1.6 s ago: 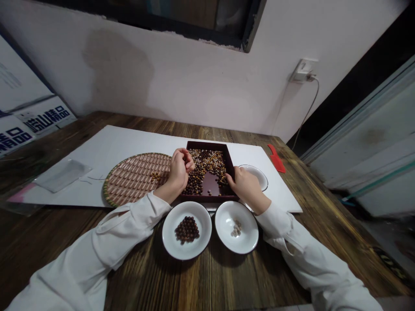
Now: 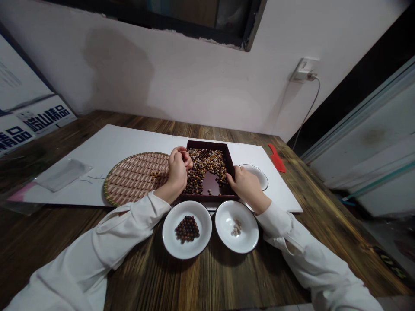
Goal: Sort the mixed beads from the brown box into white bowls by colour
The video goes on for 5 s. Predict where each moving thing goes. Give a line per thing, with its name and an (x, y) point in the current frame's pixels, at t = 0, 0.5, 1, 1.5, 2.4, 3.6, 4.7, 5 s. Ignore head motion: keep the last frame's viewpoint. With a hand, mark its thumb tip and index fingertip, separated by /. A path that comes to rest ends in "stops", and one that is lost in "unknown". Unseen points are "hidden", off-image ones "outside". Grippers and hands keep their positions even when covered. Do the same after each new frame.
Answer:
left hand: (186, 154)/(185, 150) (185, 155)/(185, 149) (187, 157)/(188, 149) (187, 156)/(187, 148) (189, 162)/(189, 151) (192, 161)/(193, 154) (189, 146)/(191, 150) (188, 140)/(193, 153)

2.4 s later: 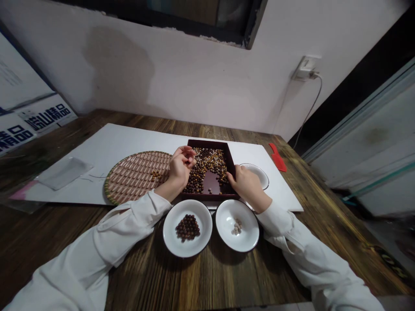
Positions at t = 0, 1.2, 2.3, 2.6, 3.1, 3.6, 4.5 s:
left hand: (189, 161)/(189, 150) (193, 160)/(193, 153) (189, 144)/(191, 149) (188, 139)/(194, 152) (195, 142)/(199, 151) (195, 145)/(196, 148) (202, 145)/(197, 164)

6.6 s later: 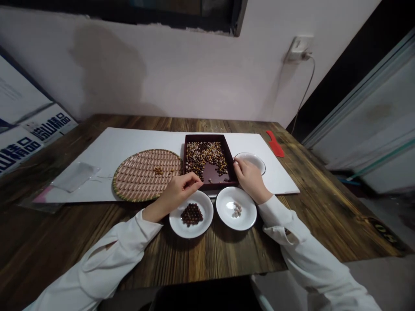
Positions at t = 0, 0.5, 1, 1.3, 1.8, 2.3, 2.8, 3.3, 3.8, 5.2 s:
left hand: (202, 184)/(199, 186) (205, 191)/(202, 192) (208, 202)/(203, 200) (209, 206)/(205, 204) (205, 208)/(202, 208) (196, 219)/(195, 220) (194, 229)/(199, 231) (197, 226)/(199, 229) (195, 227)/(197, 228) (195, 189)/(202, 186)

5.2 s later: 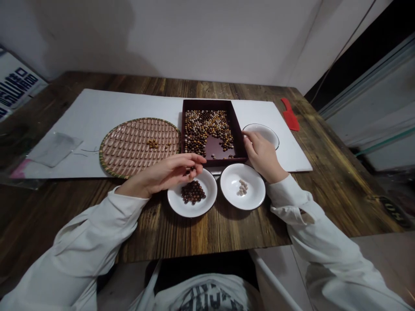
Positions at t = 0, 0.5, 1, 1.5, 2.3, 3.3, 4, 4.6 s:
dark brown bead: (190, 170) (191, 171) (195, 172) (195, 159) (181, 155) (174, 188) (175, 193) (184, 200)
left hand: (196, 167)/(204, 163) (188, 176)/(201, 160) (199, 169)/(204, 161) (198, 154)/(204, 158) (182, 155)/(183, 158) (175, 192)/(172, 191) (175, 200)/(177, 199) (174, 201)/(183, 198)

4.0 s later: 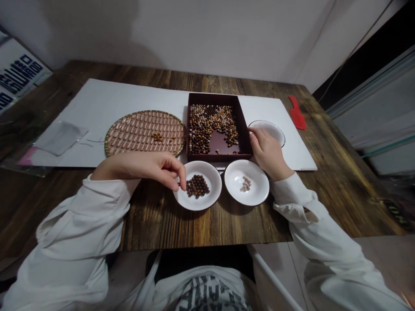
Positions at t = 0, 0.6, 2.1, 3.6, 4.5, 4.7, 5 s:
dark brown bead: (180, 186) (189, 193) hidden hidden hidden hidden hidden
left hand: (180, 192)/(182, 192) (179, 194)/(187, 191) (189, 155)/(197, 152) (184, 169)/(179, 168) (189, 148)/(178, 167) (192, 147)/(180, 162) (189, 135)/(176, 154)

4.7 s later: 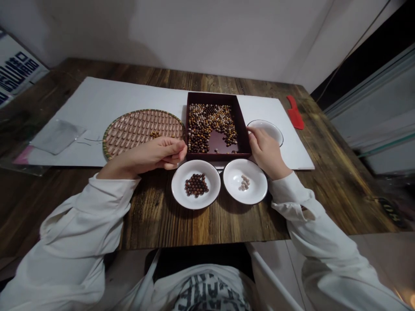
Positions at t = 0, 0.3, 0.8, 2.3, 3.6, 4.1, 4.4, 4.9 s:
left hand: (190, 145)/(179, 161) (188, 133)/(174, 152) (191, 159)/(187, 157) (208, 176)/(198, 175) (207, 178)/(200, 176) (201, 171)/(198, 171) (196, 170)/(196, 171) (191, 153)/(203, 151)

